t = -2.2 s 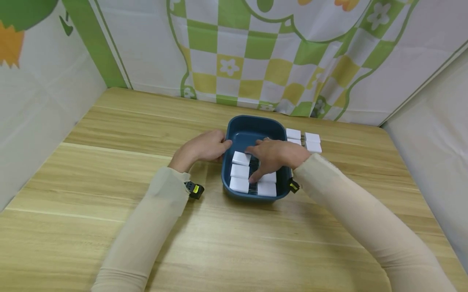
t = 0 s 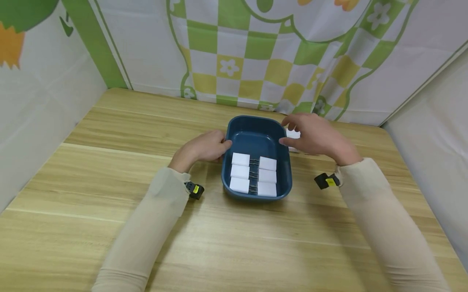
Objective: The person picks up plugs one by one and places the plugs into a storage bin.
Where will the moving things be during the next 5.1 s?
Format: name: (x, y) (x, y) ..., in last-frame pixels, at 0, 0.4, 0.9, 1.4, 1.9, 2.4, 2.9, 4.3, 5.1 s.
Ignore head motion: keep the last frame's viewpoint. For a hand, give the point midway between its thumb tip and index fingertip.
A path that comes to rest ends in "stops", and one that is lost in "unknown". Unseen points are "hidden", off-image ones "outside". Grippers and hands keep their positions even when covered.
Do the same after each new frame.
right hand: (274, 135) (283, 132) (287, 138) (285, 142) (285, 143) (285, 144) (284, 146) (282, 148) (284, 143)

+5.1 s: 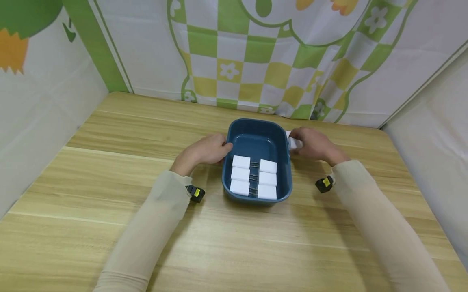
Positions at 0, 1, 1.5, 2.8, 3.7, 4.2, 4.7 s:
white plug charger: (295, 144) (286, 128) (264, 131) (243, 143) (240, 146) (240, 147) (240, 150)
right hand: (284, 146) (275, 129) (253, 133) (233, 145) (231, 148) stops

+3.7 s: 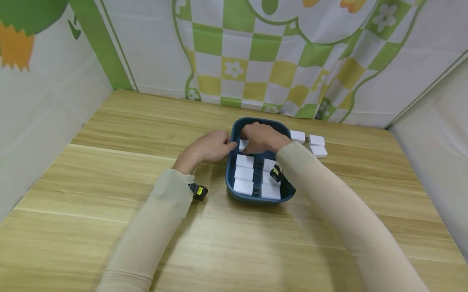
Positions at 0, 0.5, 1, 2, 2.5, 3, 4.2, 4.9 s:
right hand: (235, 147) (233, 145) (232, 147) (232, 148) (234, 143) (248, 130) (283, 129) (285, 133)

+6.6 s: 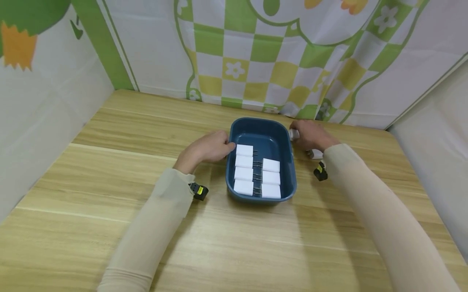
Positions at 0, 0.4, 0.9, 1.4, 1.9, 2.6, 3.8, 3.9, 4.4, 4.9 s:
white plug charger: (294, 135) (295, 128) (296, 123) (292, 116) (286, 117) (268, 125) (247, 134) stops
right hand: (285, 136) (284, 129) (285, 123) (280, 116) (274, 117) (257, 125) (237, 135) (237, 135) (238, 136) (240, 138)

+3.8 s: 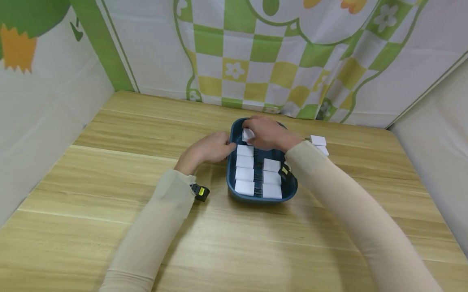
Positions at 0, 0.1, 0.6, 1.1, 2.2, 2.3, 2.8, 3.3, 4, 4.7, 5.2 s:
right hand: (238, 135) (238, 135) (239, 136) (241, 139) (243, 140) (243, 140) (244, 140) (247, 139) (242, 138) (236, 139) (236, 138)

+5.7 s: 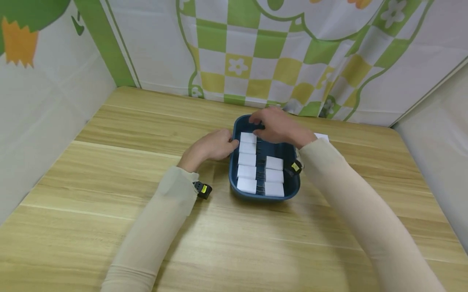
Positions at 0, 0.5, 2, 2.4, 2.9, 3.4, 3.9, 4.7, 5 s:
right hand: (245, 128) (257, 129) (298, 137) (304, 141) (308, 143) (312, 148) (309, 150) stops

